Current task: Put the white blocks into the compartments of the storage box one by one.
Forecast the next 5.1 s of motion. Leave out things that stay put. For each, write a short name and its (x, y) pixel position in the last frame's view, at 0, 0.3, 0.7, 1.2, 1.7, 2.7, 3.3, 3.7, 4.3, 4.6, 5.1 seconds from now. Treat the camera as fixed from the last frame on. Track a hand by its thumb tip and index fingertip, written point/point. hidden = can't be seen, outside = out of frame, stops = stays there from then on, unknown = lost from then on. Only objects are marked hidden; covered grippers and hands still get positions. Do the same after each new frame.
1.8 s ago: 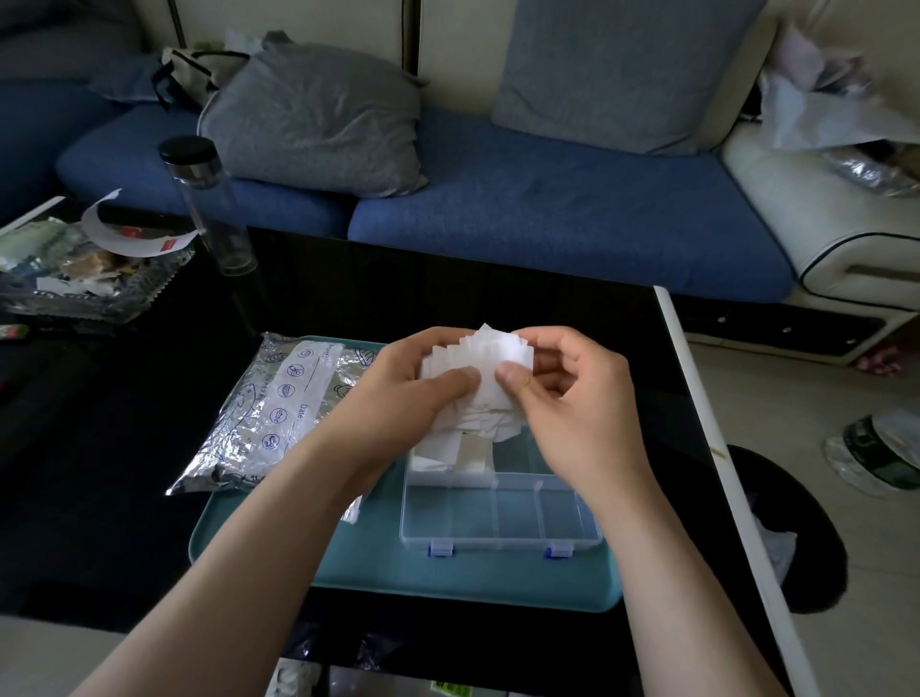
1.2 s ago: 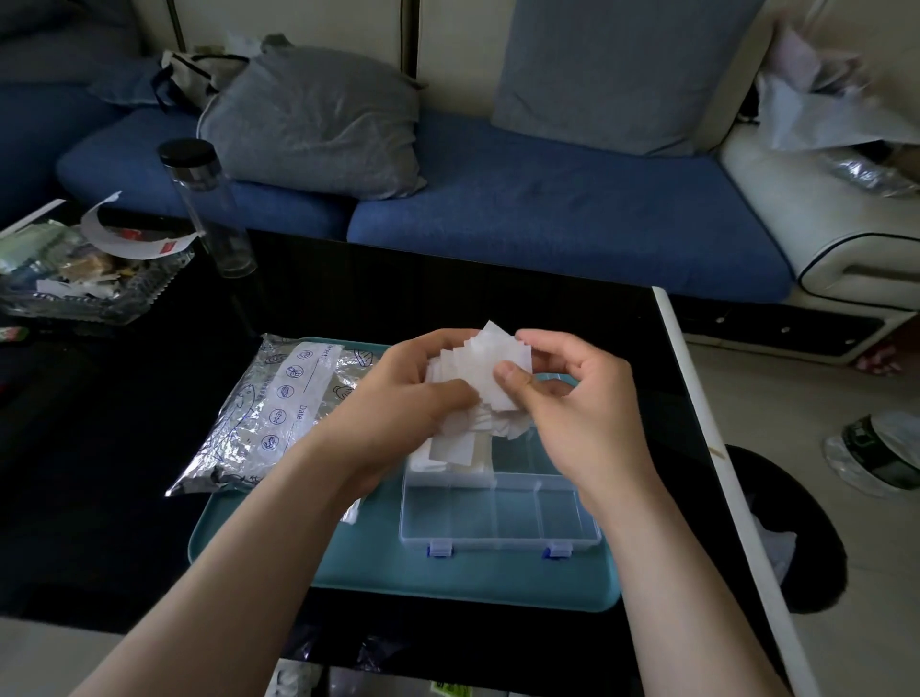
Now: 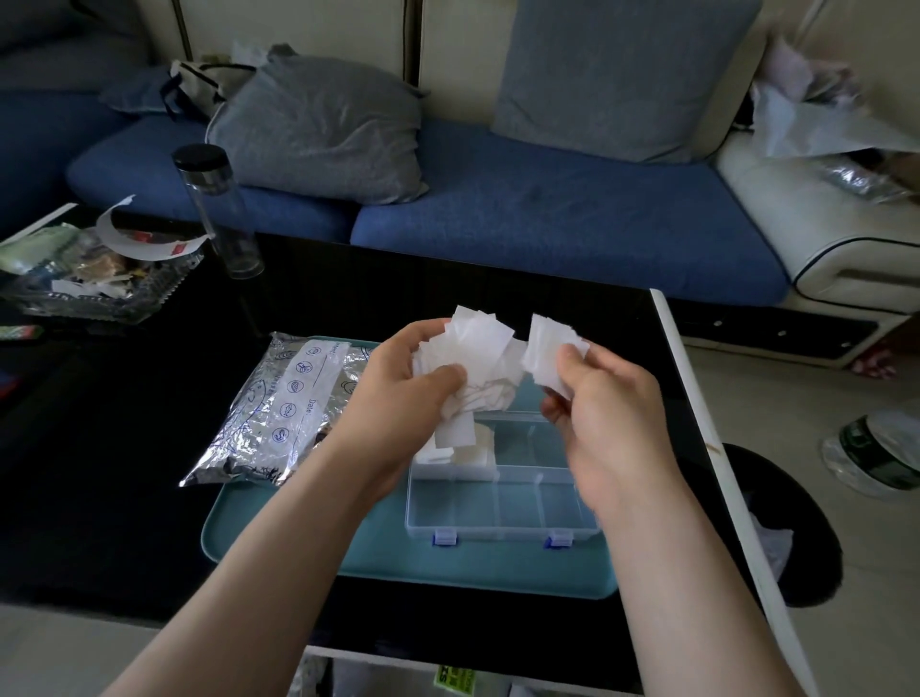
left hand: (457, 376)/(466, 337) (467, 379)/(470, 340) (477, 387)/(483, 343) (459, 359)/(479, 354) (455, 353)/(472, 348) (479, 392)/(472, 351) (488, 382)/(480, 348) (473, 376)/(469, 348) (481, 372)/(476, 344) (474, 391)/(472, 342) (488, 389)/(473, 337)
right hand: (561, 352)/(550, 338) (525, 365)/(513, 358) (514, 355)/(526, 339) (508, 358)/(508, 342) (513, 350)/(504, 328) (544, 353)/(532, 341) (528, 356)/(519, 336) (529, 352)/(519, 326) (517, 360)/(513, 323) (539, 359)/(524, 341) (520, 357)/(514, 333)

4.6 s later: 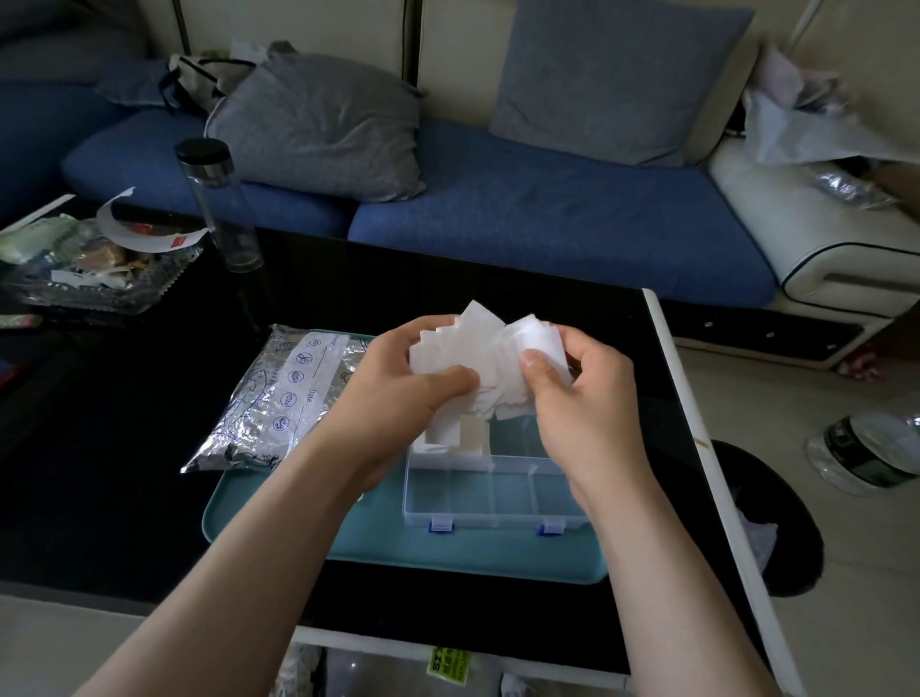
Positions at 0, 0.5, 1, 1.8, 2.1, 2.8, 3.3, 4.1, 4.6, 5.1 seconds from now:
bunch of white square pads: (477, 359) (473, 351) (481, 357) (476, 352) (464, 348) (483, 378) (471, 373) (481, 384) (482, 381) (468, 380)
left hand: (472, 381)/(470, 334) (486, 379)/(472, 329) (460, 367)/(493, 337) (456, 350)/(470, 324) (420, 351)/(418, 312) (480, 358)/(481, 391) (496, 379)/(496, 407) (489, 366)/(494, 405) (483, 372)/(494, 401) (454, 388)/(470, 384)
right hand: (535, 350)/(520, 333) (516, 349)/(511, 325) (501, 354)/(515, 316) (509, 345)/(503, 329) (516, 339)/(514, 323) (449, 421)/(495, 319) (480, 413)/(478, 316) (472, 419)/(492, 319) (502, 366)/(484, 349) (563, 370)/(554, 390)

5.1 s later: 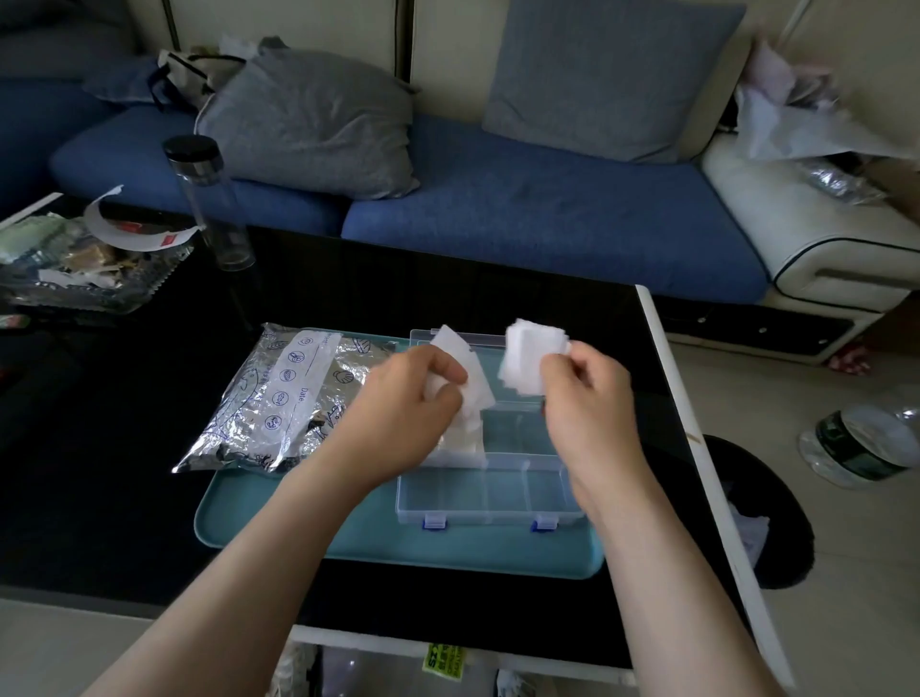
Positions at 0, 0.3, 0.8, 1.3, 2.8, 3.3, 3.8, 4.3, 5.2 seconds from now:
bunch of white square pads: (460, 377) (425, 362) (439, 370) (443, 395) (442, 356) (440, 364) (436, 378) (436, 379) (422, 447)
small stack of white pads: (532, 358) (524, 412) (503, 428) (493, 437) stops
thin stack of white pads: hidden hidden hidden hidden (490, 341) (512, 339) (484, 360) (510, 335) (467, 389)
left hand: (446, 385)/(462, 381) (405, 369)/(433, 359) (446, 383)/(443, 368) (446, 405)/(444, 391) (453, 366)/(454, 308) (445, 375)/(450, 344) (459, 399)/(464, 384) (426, 368)/(435, 337) (462, 374)/(446, 409)
right hand: (555, 366)/(546, 386) (546, 414)/(539, 427) (523, 417)/(533, 408) (506, 421)/(519, 434) (505, 348)/(500, 325) (515, 353)/(511, 343) (478, 376)/(479, 351) (505, 356)/(503, 358) (433, 430)/(460, 352)

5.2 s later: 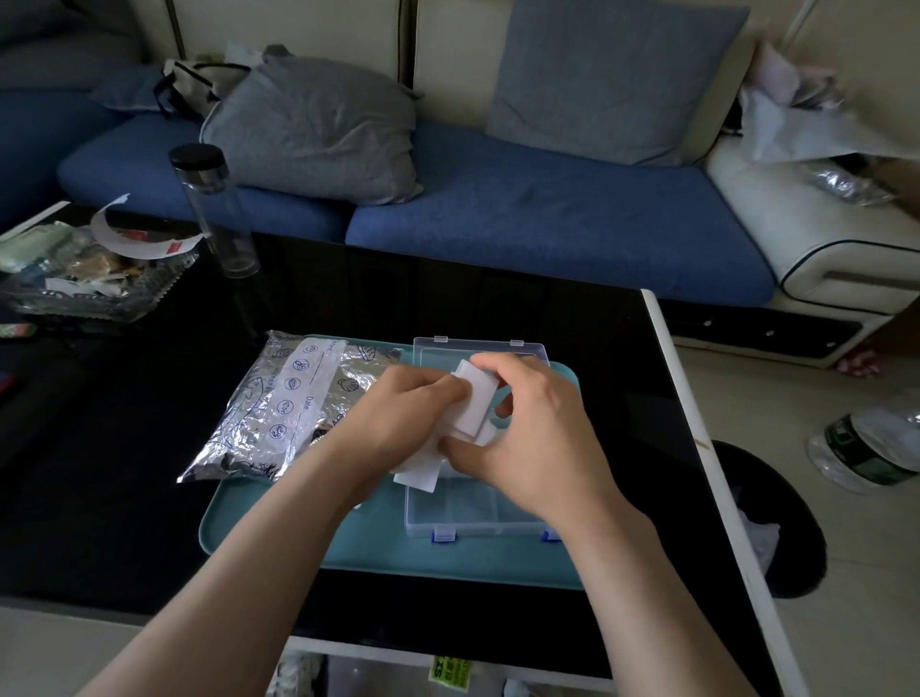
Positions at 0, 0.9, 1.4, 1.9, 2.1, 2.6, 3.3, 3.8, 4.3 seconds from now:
bunch of white square pads: (428, 457) (424, 465) (436, 462) (440, 463) (435, 462) (440, 424) hidden hidden (449, 381)
thin stack of white pads: (473, 398) (470, 416) (474, 400) (473, 397) (470, 397) (517, 376) (466, 437) (458, 443) (500, 451)
left hand: (469, 383)/(453, 418) (466, 396)/(459, 430) (467, 376)/(486, 415) (456, 402)/(486, 425) (455, 403)/(468, 428) (435, 399)/(455, 399) (434, 446)/(421, 393) (405, 415)/(427, 383) (454, 381)/(447, 349)
right hand: (440, 440)/(466, 361) (440, 442)/(460, 391) (451, 423)/(474, 399) (441, 428)/(468, 411) (443, 429)/(471, 393) (535, 372)/(525, 356) (472, 430)/(478, 413) (486, 454)/(473, 463) (481, 368)/(502, 348)

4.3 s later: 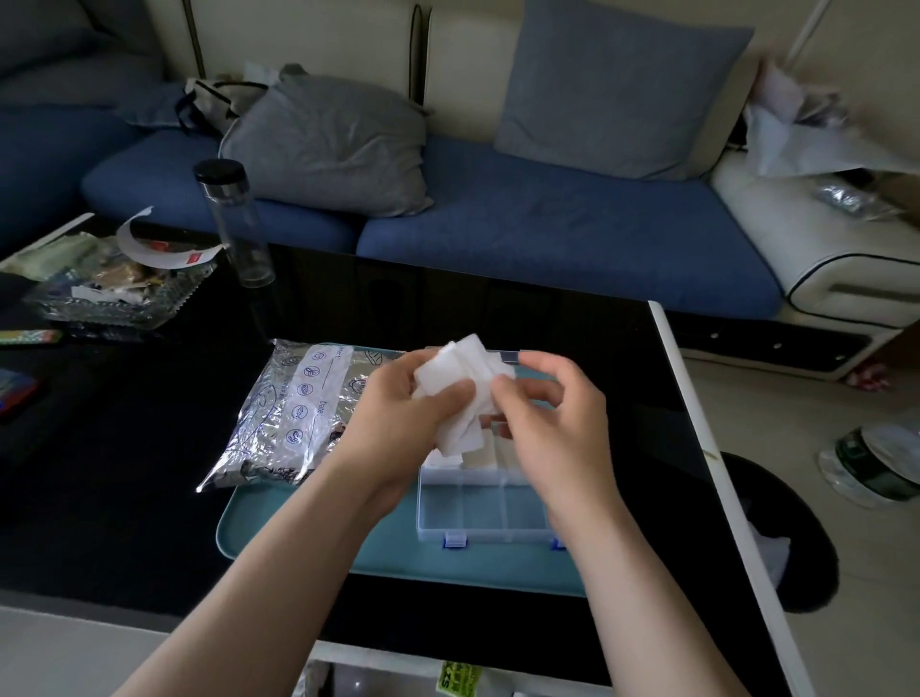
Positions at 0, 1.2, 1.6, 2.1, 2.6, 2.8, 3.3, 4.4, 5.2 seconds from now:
bunch of white square pads: (463, 388) (473, 368) (475, 368) (477, 385) (485, 377) (470, 384) (485, 381) stops
left hand: (468, 388)/(460, 357) (447, 412)/(488, 366) (446, 408)/(486, 361) (442, 358)/(470, 365) (463, 374)/(485, 370) (452, 372)/(466, 368) (463, 363)/(493, 371) (466, 382)/(497, 374) (459, 398)/(495, 379)
right hand: (494, 376)/(514, 357) (467, 390)/(488, 356) (487, 381)/(487, 362) (513, 376)/(497, 362) (537, 357)/(526, 347) (573, 345)/(563, 335) (519, 367)/(516, 355) (522, 369)/(512, 357) (525, 372)/(524, 365)

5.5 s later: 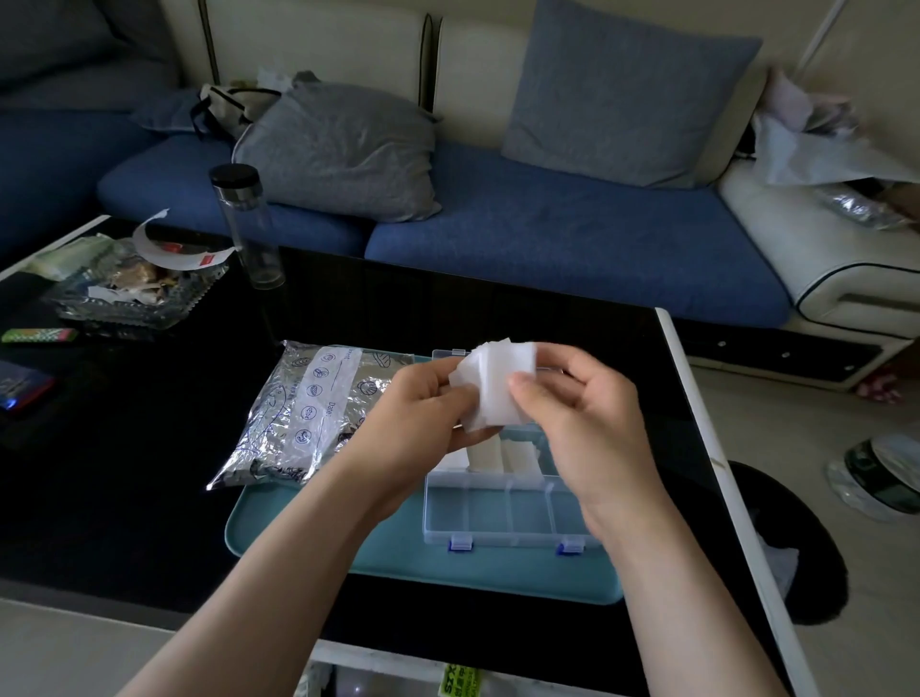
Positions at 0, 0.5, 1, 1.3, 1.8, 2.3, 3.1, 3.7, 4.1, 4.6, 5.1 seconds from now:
bunch of white square pads: (494, 382) (489, 384) (490, 372) (485, 390) (496, 394) (499, 391) (512, 397) (509, 387) (519, 384) (516, 385) (510, 381)
left hand: (475, 396)/(508, 378) (466, 421)/(515, 376) (479, 395)/(523, 379) (462, 380)/(488, 399) (461, 371)/(500, 383) (477, 390)/(515, 384) (478, 376)/(508, 374) (479, 367)/(506, 381) (488, 372)/(527, 367) (504, 381)/(527, 377) (497, 371)/(503, 361)
right hand: (520, 378)/(517, 358) (488, 398)/(498, 365) (472, 394)/(479, 384) (467, 407)/(476, 403) (484, 410)/(501, 372) (489, 404)/(498, 379) (516, 407)/(520, 371) (512, 402)/(524, 379) (514, 386)/(520, 358) (511, 388)/(524, 355) (539, 376)/(525, 370)

